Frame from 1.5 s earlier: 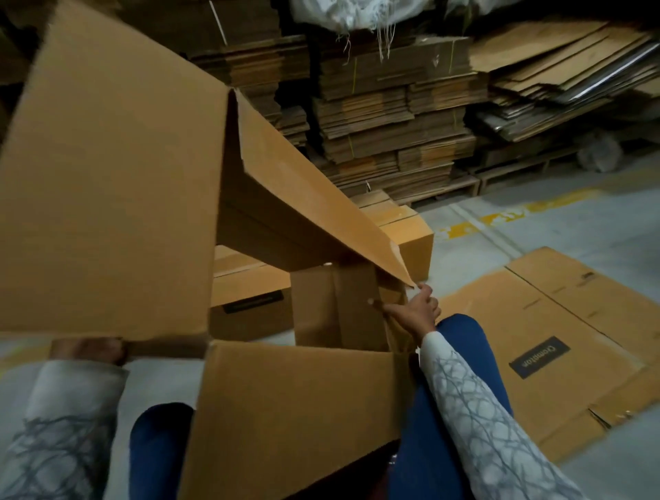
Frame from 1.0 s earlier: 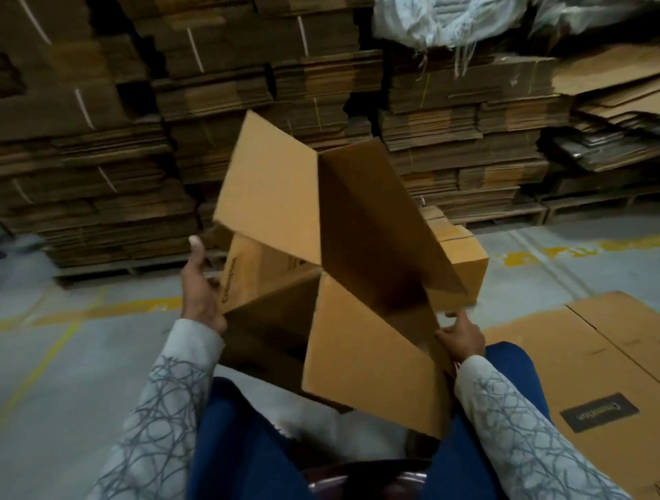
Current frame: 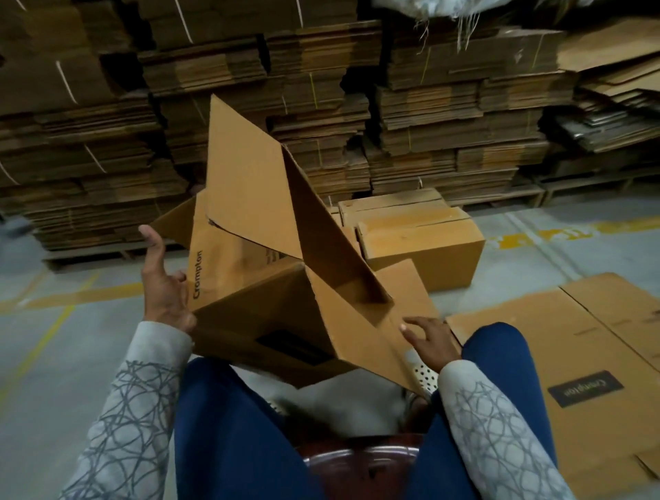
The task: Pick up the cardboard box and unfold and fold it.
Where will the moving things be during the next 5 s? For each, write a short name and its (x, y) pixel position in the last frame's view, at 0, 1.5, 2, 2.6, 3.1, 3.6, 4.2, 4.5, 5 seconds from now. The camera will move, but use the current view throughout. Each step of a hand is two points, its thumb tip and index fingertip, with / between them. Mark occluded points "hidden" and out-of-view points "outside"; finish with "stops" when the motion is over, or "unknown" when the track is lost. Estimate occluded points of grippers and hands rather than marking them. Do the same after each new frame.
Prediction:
brown Crompton cardboard box: (294, 273) (388, 330) (384, 331) (389, 333) (382, 318) (383, 331) (375, 365) (365, 362) (386, 312)
left hand: (158, 226)/(192, 250) (319, 341)/(354, 346) (325, 342)/(356, 354) (313, 364)/(303, 366) (361, 368)/(358, 335) (358, 351)/(358, 339) (361, 375)/(364, 377) (342, 368)/(348, 366) (380, 330)/(393, 329)
right hand: (400, 328)/(403, 325) (443, 328)/(453, 329) (457, 324)/(468, 324) (465, 332)/(473, 333) (417, 337)/(438, 323) (434, 350)/(479, 332) (437, 374)/(416, 347) (452, 360)/(429, 344) (496, 337)/(506, 320)

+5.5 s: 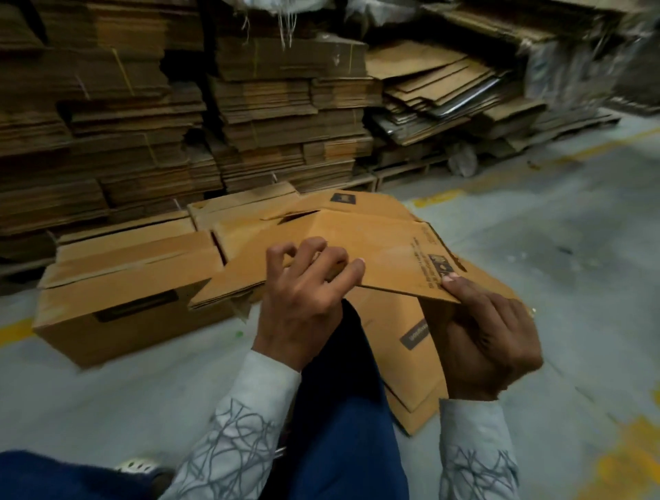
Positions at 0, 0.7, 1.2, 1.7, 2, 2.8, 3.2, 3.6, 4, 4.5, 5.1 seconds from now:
brown Crompton cardboard box: (366, 247) (432, 312) stops
brown Crompton cardboard box: (126, 294) (126, 294) (126, 294) (126, 294) (126, 294) (138, 268) (138, 265) (139, 271) (120, 303) (111, 305) (127, 308)
left hand: (332, 259)/(351, 259) (363, 313)/(357, 303) (310, 320)/(305, 303) (195, 318)/(193, 309) (171, 292)/(166, 290) (150, 303)/(136, 296) (144, 300)/(133, 300) (145, 302)/(130, 297) (127, 326)/(86, 333) (140, 341)/(149, 382) (102, 346)/(107, 372)
right hand: (454, 296)/(456, 278) (392, 342)/(389, 339) (358, 323)/(356, 320) (208, 305)/(207, 306) (197, 294)/(201, 287) (207, 284)/(215, 271) (205, 270)/(220, 274) (202, 281)/(218, 289) (148, 341)/(161, 352) (177, 308)/(197, 302) (168, 287)/(188, 289)

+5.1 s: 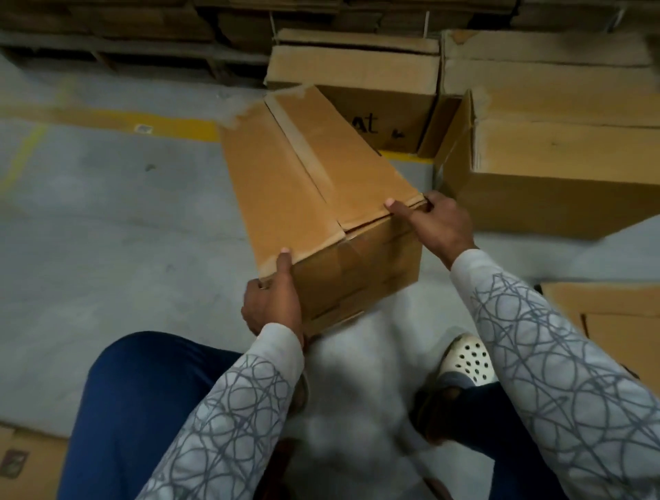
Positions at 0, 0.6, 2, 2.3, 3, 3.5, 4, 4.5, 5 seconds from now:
brown Crompton cardboard box: (325, 211) (391, 346) (379, 290) (377, 279) (367, 288) (381, 268) (360, 279) (358, 267) (357, 275)
left hand: (279, 249)/(275, 278) (259, 352)/(249, 311) (260, 369)/(252, 348) (299, 357)/(262, 319) (241, 395)/(234, 323) (249, 331)/(243, 275) (398, 440)/(394, 399) (331, 395)/(333, 361) (299, 440)/(301, 429)
right hand: (387, 197)/(406, 205) (527, 357)/(575, 289) (507, 356)/(534, 315) (471, 379)/(527, 300) (510, 393)/(541, 325) (514, 371)/(552, 324) (498, 365)/(521, 329) (497, 368)/(520, 331) (496, 374)/(508, 328)

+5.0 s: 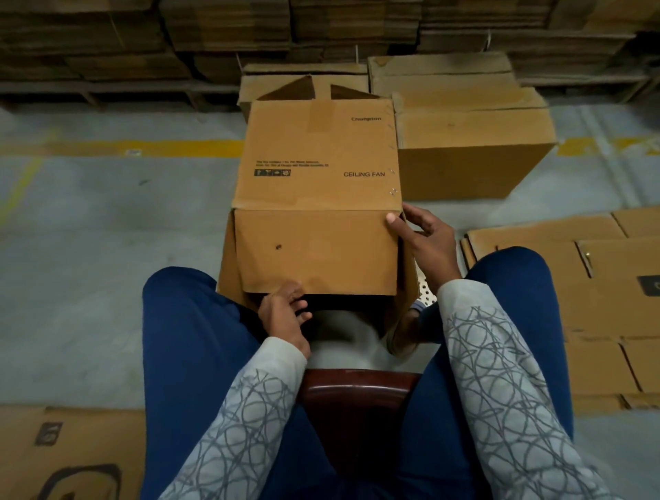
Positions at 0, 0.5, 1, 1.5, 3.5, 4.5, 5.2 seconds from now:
brown Crompton cardboard box: (318, 196) (306, 199) (308, 195) (313, 197) (309, 200) (299, 194) (309, 206)
left hand: (293, 290)/(294, 286) (261, 250)/(234, 263) (253, 263)/(234, 249) (280, 245)/(256, 226) (297, 101)/(284, 115) (259, 80)/(242, 93) (275, 80)/(268, 131)
right hand: (390, 216)/(400, 203) (389, 214)/(386, 214) (390, 214)/(390, 208) (393, 211)/(396, 201) (373, 218)/(360, 204) (355, 204)/(341, 197) (311, 118)/(320, 112)

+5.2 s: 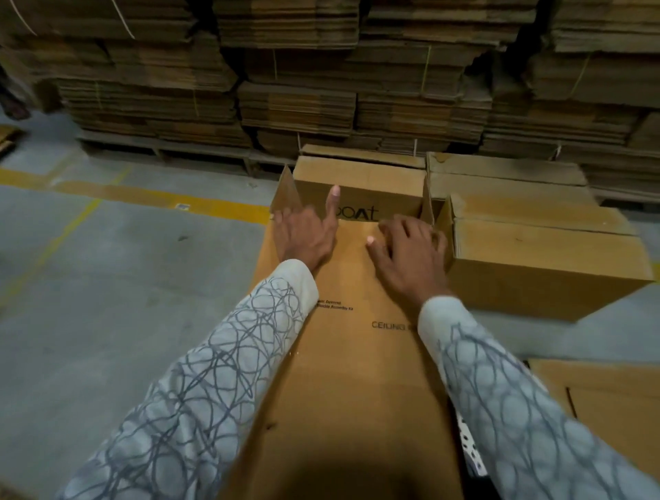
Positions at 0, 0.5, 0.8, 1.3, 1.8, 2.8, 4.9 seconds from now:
brown Crompton cardboard box: (351, 335) (343, 326) (327, 330) (363, 361) (371, 363) (374, 393) (219, 375)
left hand: (336, 193)/(317, 235) (329, 199)/(301, 209) (307, 206)/(282, 220) (353, 226)/(322, 215) (355, 252)/(308, 220) (310, 374)/(251, 363) (97, 452)/(97, 440)
right hand: (370, 238)/(380, 228) (356, 197)/(377, 222) (356, 189)/(357, 201) (517, 195)/(461, 184) (571, 209)/(528, 173) (444, 260)/(511, 221) (438, 447)/(414, 447)

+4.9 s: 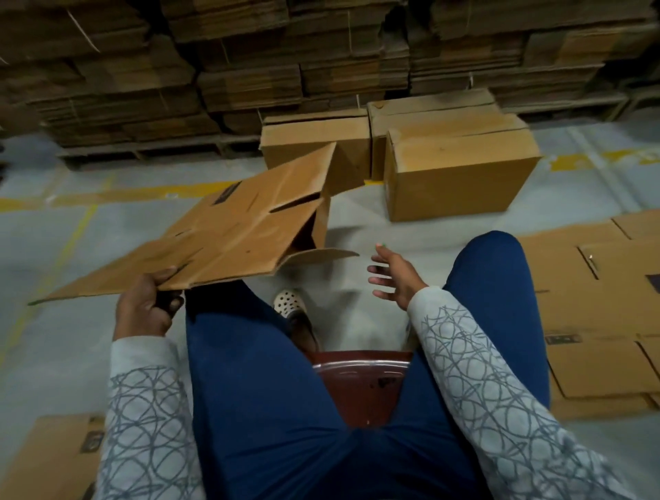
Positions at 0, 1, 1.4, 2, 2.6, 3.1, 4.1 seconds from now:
brown Crompton cardboard box: (237, 232) (240, 228) (250, 217) (266, 213) (271, 163) (314, 189) (325, 248)
left hand: (177, 277)/(176, 272) (217, 247)/(218, 266) (221, 245)/(223, 267) (227, 242)/(234, 259) (288, 206)/(310, 223) (257, 181)/(305, 179) (291, 261)/(277, 257)
right hand: (376, 247)/(367, 260) (314, 256)/(312, 264) (306, 249)/(302, 255) (293, 248)/(298, 261) (346, 240)/(338, 240) (387, 272)/(362, 240) (411, 278)/(433, 254)

